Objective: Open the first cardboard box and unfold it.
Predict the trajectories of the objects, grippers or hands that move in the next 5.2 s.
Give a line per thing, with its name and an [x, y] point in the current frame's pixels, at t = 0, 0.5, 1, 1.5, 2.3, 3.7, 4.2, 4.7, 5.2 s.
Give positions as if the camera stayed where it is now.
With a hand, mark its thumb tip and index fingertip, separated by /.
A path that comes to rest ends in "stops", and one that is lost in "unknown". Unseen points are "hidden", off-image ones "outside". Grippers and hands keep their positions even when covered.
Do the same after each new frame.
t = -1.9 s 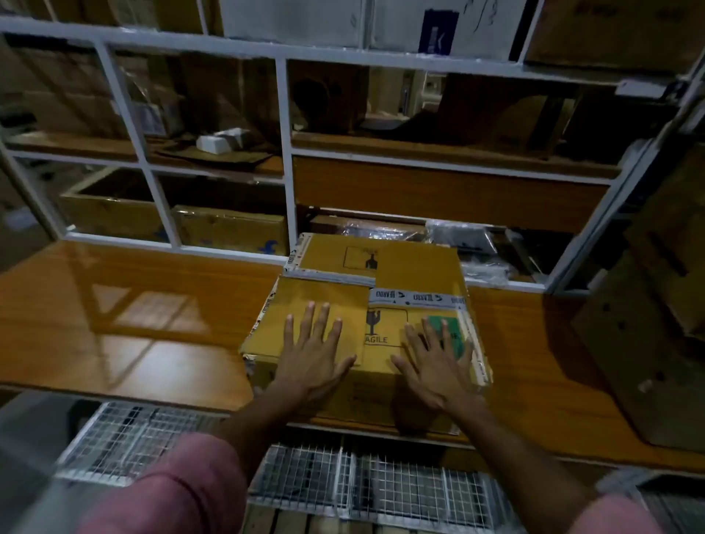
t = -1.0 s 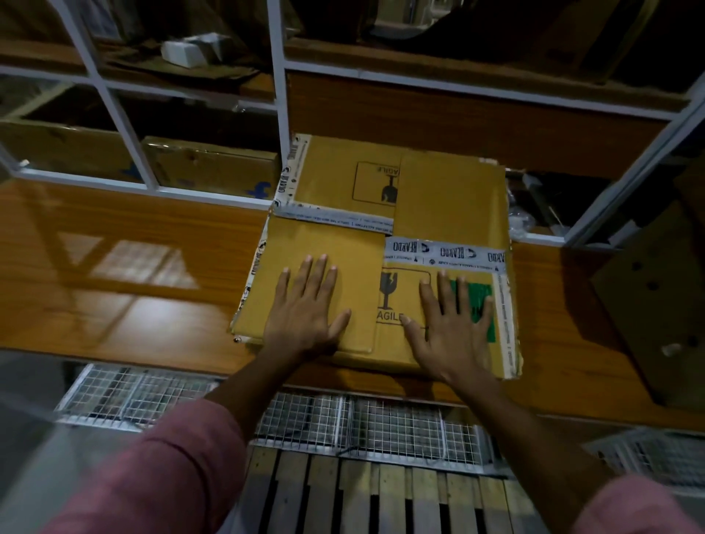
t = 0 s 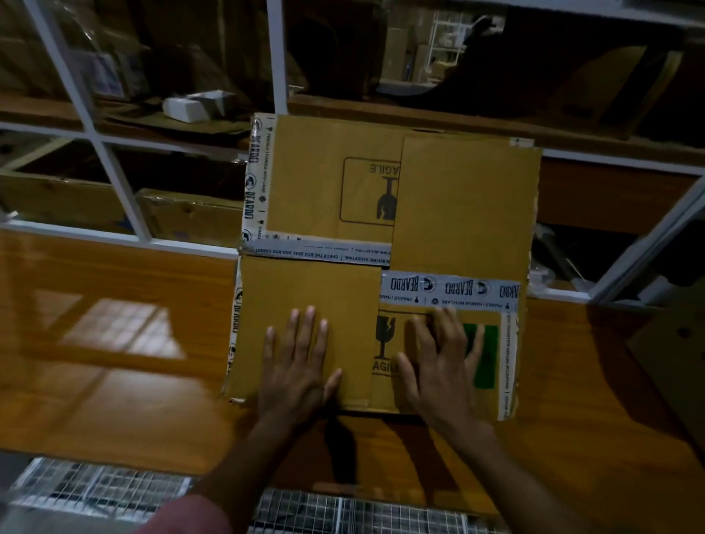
yellow cardboard box with fragile marks and printed tape: [386, 270] [384, 264] [396, 288] [405, 324] [412, 376] [344, 409] [363, 380] [371, 369] [367, 366]
left hand: [338, 370]/[319, 320] [338, 366]/[318, 318] [381, 265]/[349, 204] [392, 233]/[352, 155] [359, 229]/[328, 212] [337, 475]/[320, 409] [358, 442]/[339, 385] [366, 393]/[343, 369] [376, 344]/[343, 297]
right hand: [398, 354]/[418, 315] [381, 320]/[407, 271] [401, 361]/[411, 317] [415, 297]/[438, 247] [496, 263]/[496, 235] [427, 513]/[434, 454] [441, 471]/[445, 417] [403, 377]/[412, 351] [415, 265]/[423, 282]

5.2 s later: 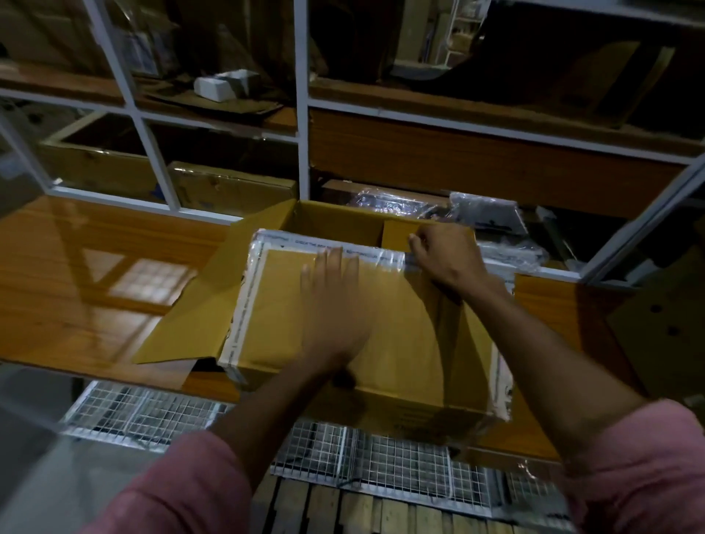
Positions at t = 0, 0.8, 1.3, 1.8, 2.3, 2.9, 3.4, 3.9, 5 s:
yellow cardboard box with fragile marks and printed tape: [369, 314] [359, 357] [352, 355] [352, 337] [352, 331] [347, 338] [354, 332] [369, 318] [368, 318]
left hand: [377, 295]/[352, 258] [392, 322]/[374, 340] [368, 436]/[358, 388] [365, 418]/[342, 401] [379, 390]/[349, 385] [363, 461]/[365, 422] [360, 451]/[365, 433] [399, 419]/[382, 369] [447, 408]/[421, 391]
right hand: [412, 234]/[418, 249] [422, 351]/[421, 361] [400, 428]/[390, 397] [416, 431]/[421, 406] [425, 419]/[434, 393] [438, 394]/[468, 368] [469, 388]/[485, 365] [476, 362]/[491, 348] [493, 374]/[515, 348]

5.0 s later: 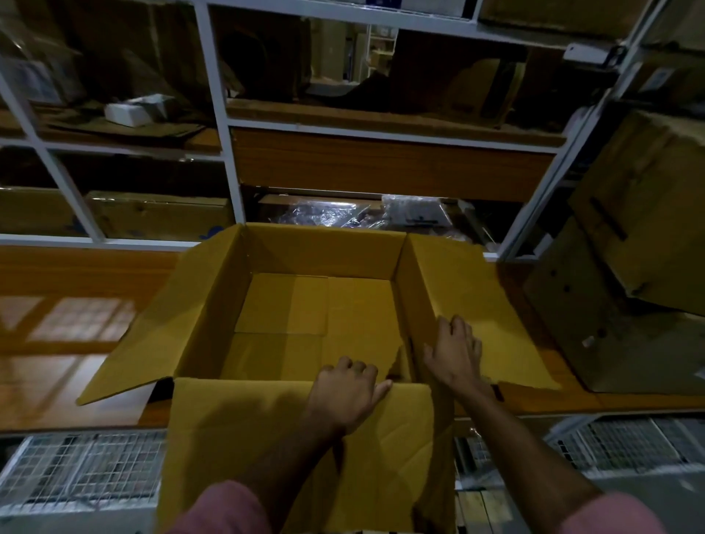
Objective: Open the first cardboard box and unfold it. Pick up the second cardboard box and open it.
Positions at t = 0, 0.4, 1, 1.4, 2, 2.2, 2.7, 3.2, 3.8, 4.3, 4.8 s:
Crompton cardboard box: [650, 209] [650, 209] [650, 209] [650, 209] [650, 209] [650, 209] [650, 209] outside outside outside outside
left hand: [388, 382]/[366, 374] [390, 380]/[370, 368] [391, 377]/[369, 368] [412, 326]/[393, 295] [582, 299]/[556, 260] [678, 286]/[649, 246] outside outside outside outside outside
right hand: [427, 347]/[442, 322] [434, 350]/[448, 325] [431, 346]/[443, 326] [417, 319]/[432, 298] [603, 288]/[603, 263] [703, 269]/[697, 246] outside outside outside outside outside

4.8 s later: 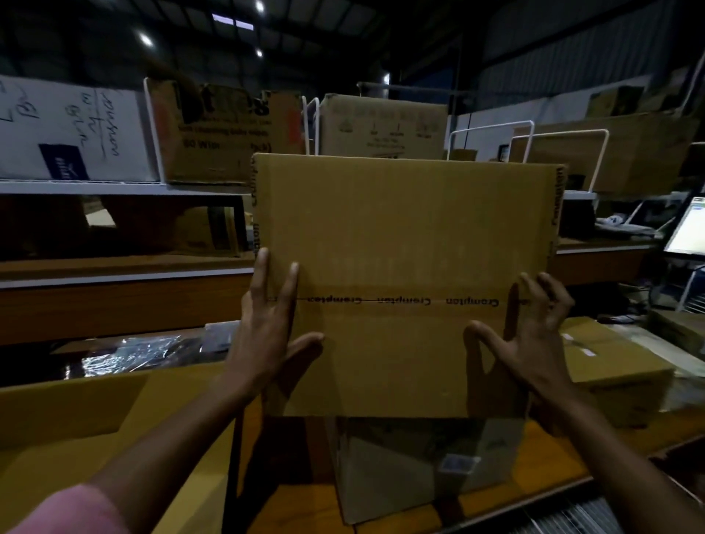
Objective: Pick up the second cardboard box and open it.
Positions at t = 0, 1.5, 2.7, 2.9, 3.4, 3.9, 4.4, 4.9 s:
Crompton cardboard box: [402, 286] [434, 302] [435, 341] [439, 343] [434, 344] [438, 339] [434, 340] [444, 358]
left hand: [324, 341]/[296, 263] [338, 389]/[317, 367] [412, 346]/[404, 300] [393, 305]/[372, 262] [329, 298]/[289, 290] [341, 260]/[325, 255] [338, 148]/[325, 172] [382, 255]/[374, 262]
right hand: [473, 325]/[518, 275] [493, 406]/[534, 371] [416, 307]/[408, 301] [401, 301]/[394, 298] [383, 294]/[382, 291] [379, 274]/[377, 274] [408, 164]/[409, 171] [427, 223]/[425, 231]

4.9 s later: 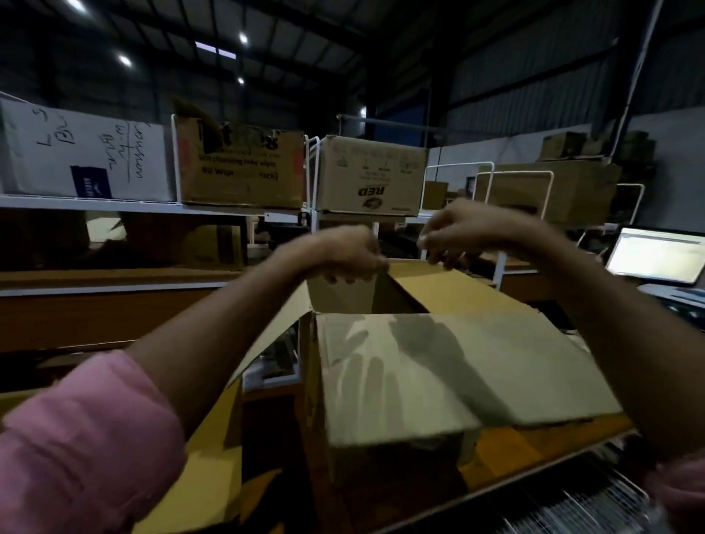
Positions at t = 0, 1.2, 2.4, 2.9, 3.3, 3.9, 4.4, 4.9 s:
Crompton cardboard box: [430, 347] [425, 342] [419, 341] [424, 340] [420, 335] [375, 325] [21, 414] outside
left hand: [389, 262]/[382, 268] [422, 291]/[419, 272] [424, 341]/[415, 316] [386, 372]/[349, 311] [364, 362]/[344, 306] [296, 385]/[268, 326] outside outside
right hand: [420, 240]/[418, 246] [412, 277]/[420, 269] [493, 325]/[503, 309] [490, 351]/[526, 298] [495, 366]/[500, 304] [470, 379]/[488, 318] [213, 462]/[249, 377] [40, 454]/[82, 372]

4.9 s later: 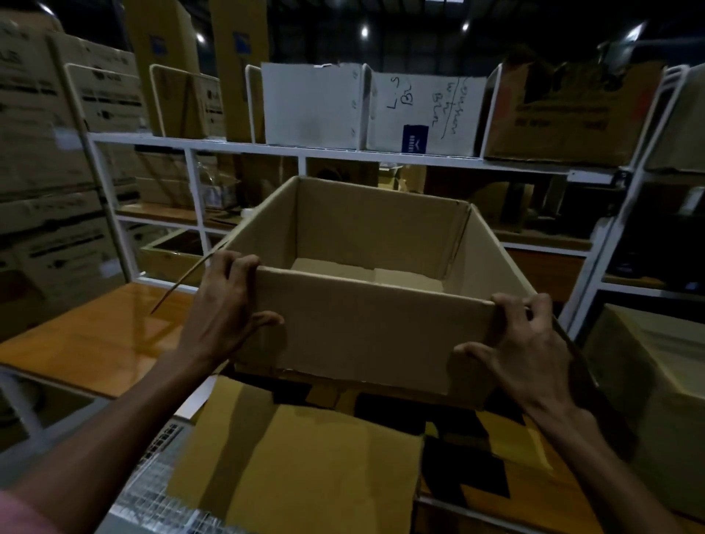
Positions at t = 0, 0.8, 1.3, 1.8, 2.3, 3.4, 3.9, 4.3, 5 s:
Crompton cardboard box: [372, 292] [337, 295] [322, 306] [323, 314] [320, 330] [319, 330] [345, 335] [358, 350] [333, 356]
left hand: [278, 321]/[259, 264] [270, 308]/[266, 257] [266, 339]/[263, 281] [285, 372]/[303, 314] [283, 382]/[299, 320] [277, 290]/[281, 277] [283, 282]/[282, 277] unknown
right hand: [458, 351]/[493, 298] [400, 339]/[432, 293] [384, 332]/[411, 296] [382, 329]/[407, 295] [380, 342]/[412, 300] [389, 279]/[397, 289] [423, 310]/[425, 295] [434, 313]/[432, 311] [413, 353]/[424, 332]

